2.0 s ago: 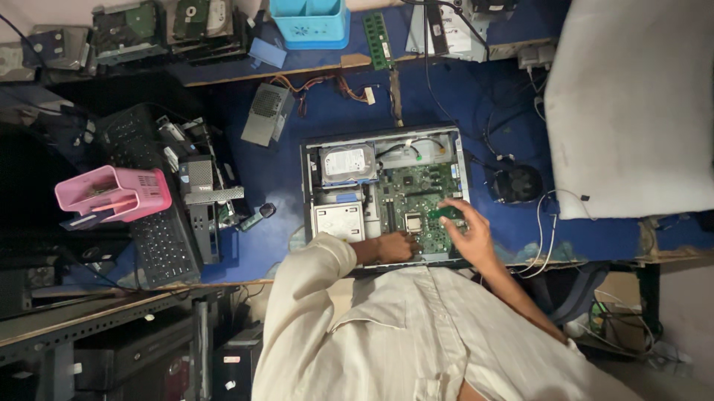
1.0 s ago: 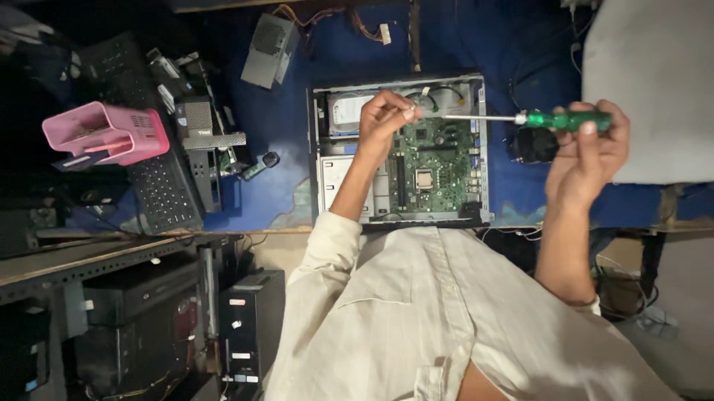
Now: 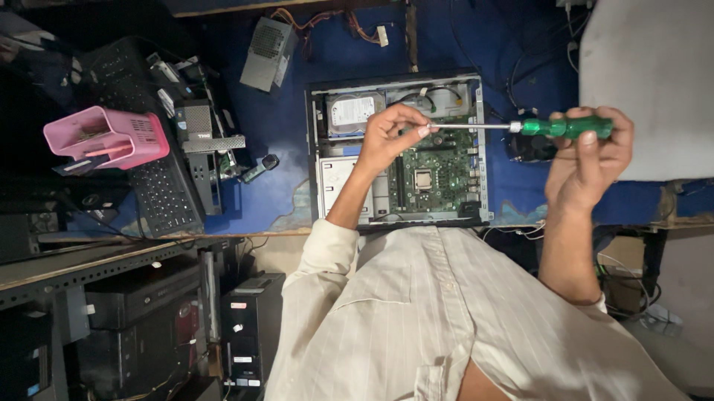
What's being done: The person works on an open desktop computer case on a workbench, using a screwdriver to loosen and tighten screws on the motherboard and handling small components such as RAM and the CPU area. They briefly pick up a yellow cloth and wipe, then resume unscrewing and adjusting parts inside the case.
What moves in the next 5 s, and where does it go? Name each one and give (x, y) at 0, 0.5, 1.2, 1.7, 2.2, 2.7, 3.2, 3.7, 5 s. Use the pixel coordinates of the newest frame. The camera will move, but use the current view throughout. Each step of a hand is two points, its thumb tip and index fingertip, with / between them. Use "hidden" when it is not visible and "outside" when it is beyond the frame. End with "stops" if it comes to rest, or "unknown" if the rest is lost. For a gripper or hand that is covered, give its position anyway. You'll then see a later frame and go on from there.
green-handled screwdriver: (531, 127) (480, 156) (461, 196) (475, 206) (470, 205) (469, 201) (467, 202) (463, 201) (441, 215)
small metal screw: (431, 126) (406, 126) hidden hidden hidden hidden hidden hidden hidden
left hand: (423, 131)/(423, 122) (401, 129)/(407, 122) (406, 178)/(408, 171) (412, 206)/(414, 204) (406, 218)/(407, 215) (409, 213)/(412, 209) (407, 215)/(411, 210) (409, 213)/(411, 206) (405, 207)/(406, 204)
right hand: (587, 133)/(602, 114) (495, 168)/(497, 144) (470, 212)/(470, 193) (485, 221)/(485, 205) (480, 218)/(481, 203) (481, 215)/(480, 198) (479, 216)/(477, 199) (470, 210)/(472, 196) (441, 223)/(442, 210)

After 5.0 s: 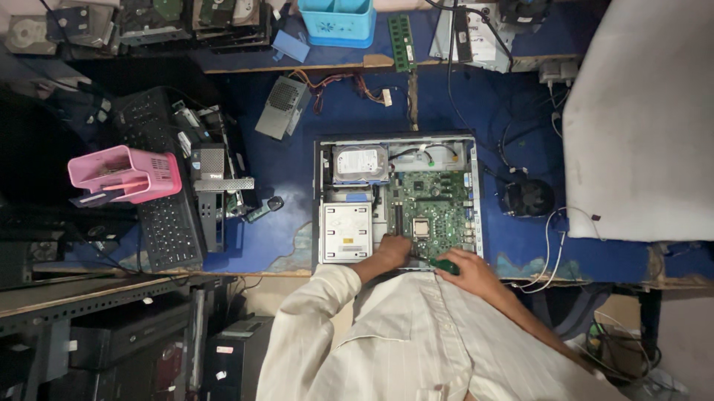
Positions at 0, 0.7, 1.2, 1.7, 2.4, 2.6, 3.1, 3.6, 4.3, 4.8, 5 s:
green-handled screwdriver: (438, 264) (438, 268) (442, 263) (443, 261) (442, 262) (440, 263) (452, 263) (446, 273) (454, 268) (450, 250) (454, 241)
right hand: (439, 273)/(439, 259) (437, 276)/(439, 264) (441, 271)/(445, 259) (442, 270)/(446, 259) (443, 271)/(446, 259) (443, 272)/(445, 259) (457, 270)/(462, 260) (448, 277)/(456, 269) (455, 274)/(462, 265) (455, 253)/(462, 246) (456, 244)/(463, 236)

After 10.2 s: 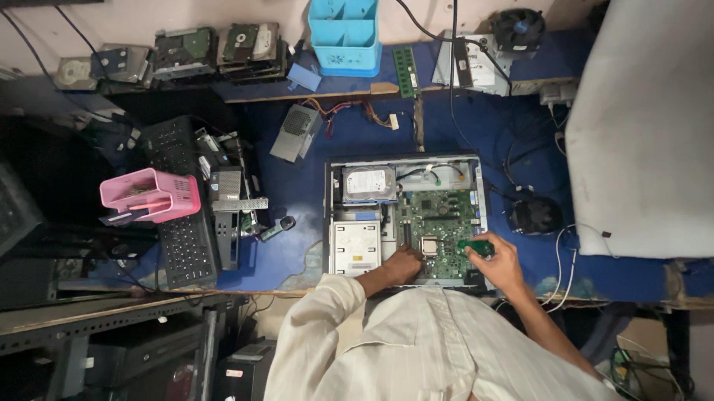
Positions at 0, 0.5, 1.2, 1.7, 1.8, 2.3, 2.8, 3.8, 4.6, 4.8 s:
green-handled screwdriver: (467, 245) (467, 247) (466, 246) (467, 245) (466, 245) (466, 245) (465, 246) (465, 271) (450, 284) (444, 284)
right hand: (467, 249)/(473, 241) (466, 250)/(473, 241) (467, 249)/(472, 241) (467, 248)/(473, 240) (466, 249)/(472, 240) (466, 249)/(472, 240) (464, 251)/(470, 241) (464, 276)/(472, 264) (450, 285)/(453, 279) (442, 287)/(446, 279)

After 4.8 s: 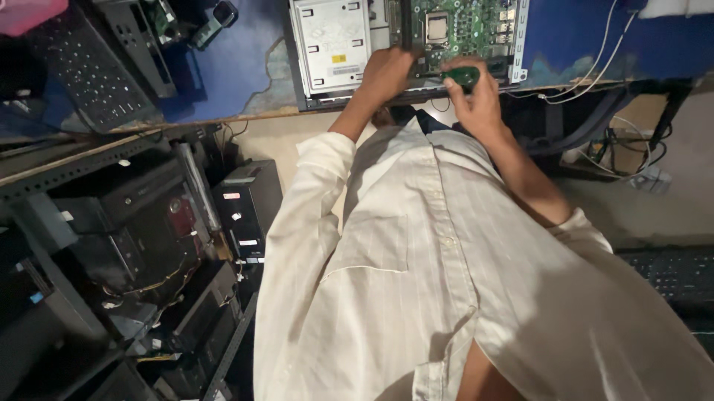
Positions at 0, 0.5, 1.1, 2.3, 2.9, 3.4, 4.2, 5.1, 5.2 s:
green-handled screwdriver: (452, 75) (444, 74) (432, 80) hidden hidden (419, 76) (416, 85) (425, 68) (425, 70)
left hand: (408, 73)/(418, 56) (405, 73)/(423, 54) (414, 83)/(420, 64) (415, 76)/(408, 67) (415, 72)/(416, 64) (414, 80)/(423, 53) (407, 84)/(403, 74) (420, 69)/(408, 62) (420, 73)/(409, 66)
right hand: (448, 79)/(456, 68) (439, 80)/(447, 68) (422, 90)/(435, 76) (422, 89)/(417, 58) (418, 84)/(412, 61) (410, 83)/(419, 58) (421, 95)/(411, 76) (429, 79)/(420, 57) (434, 81)/(419, 63)

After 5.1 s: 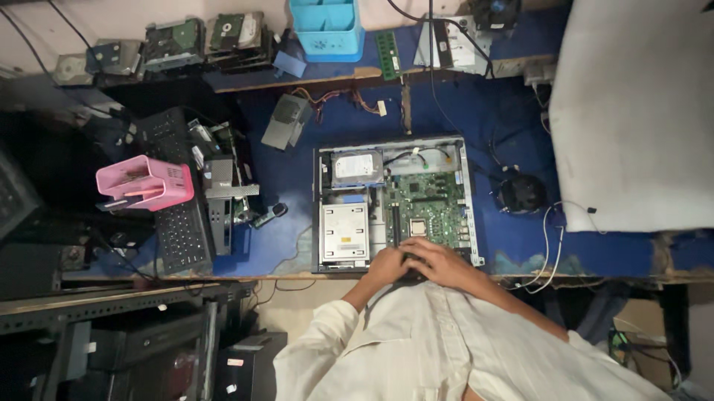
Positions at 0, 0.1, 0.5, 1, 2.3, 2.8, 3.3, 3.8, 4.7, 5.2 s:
green-handled screwdriver: (409, 257) (409, 259) (408, 265) hidden (410, 264) (405, 267) (400, 271) (403, 271) (407, 271) (414, 263)
right hand: (412, 265)/(405, 250) (416, 267)/(405, 254) (408, 274)/(400, 257) (407, 276)/(399, 262) (405, 276)/(407, 261) (414, 275)/(403, 266) (389, 286)/(404, 280) (384, 259)/(396, 263) (393, 271)/(400, 270) (395, 266)/(400, 265)

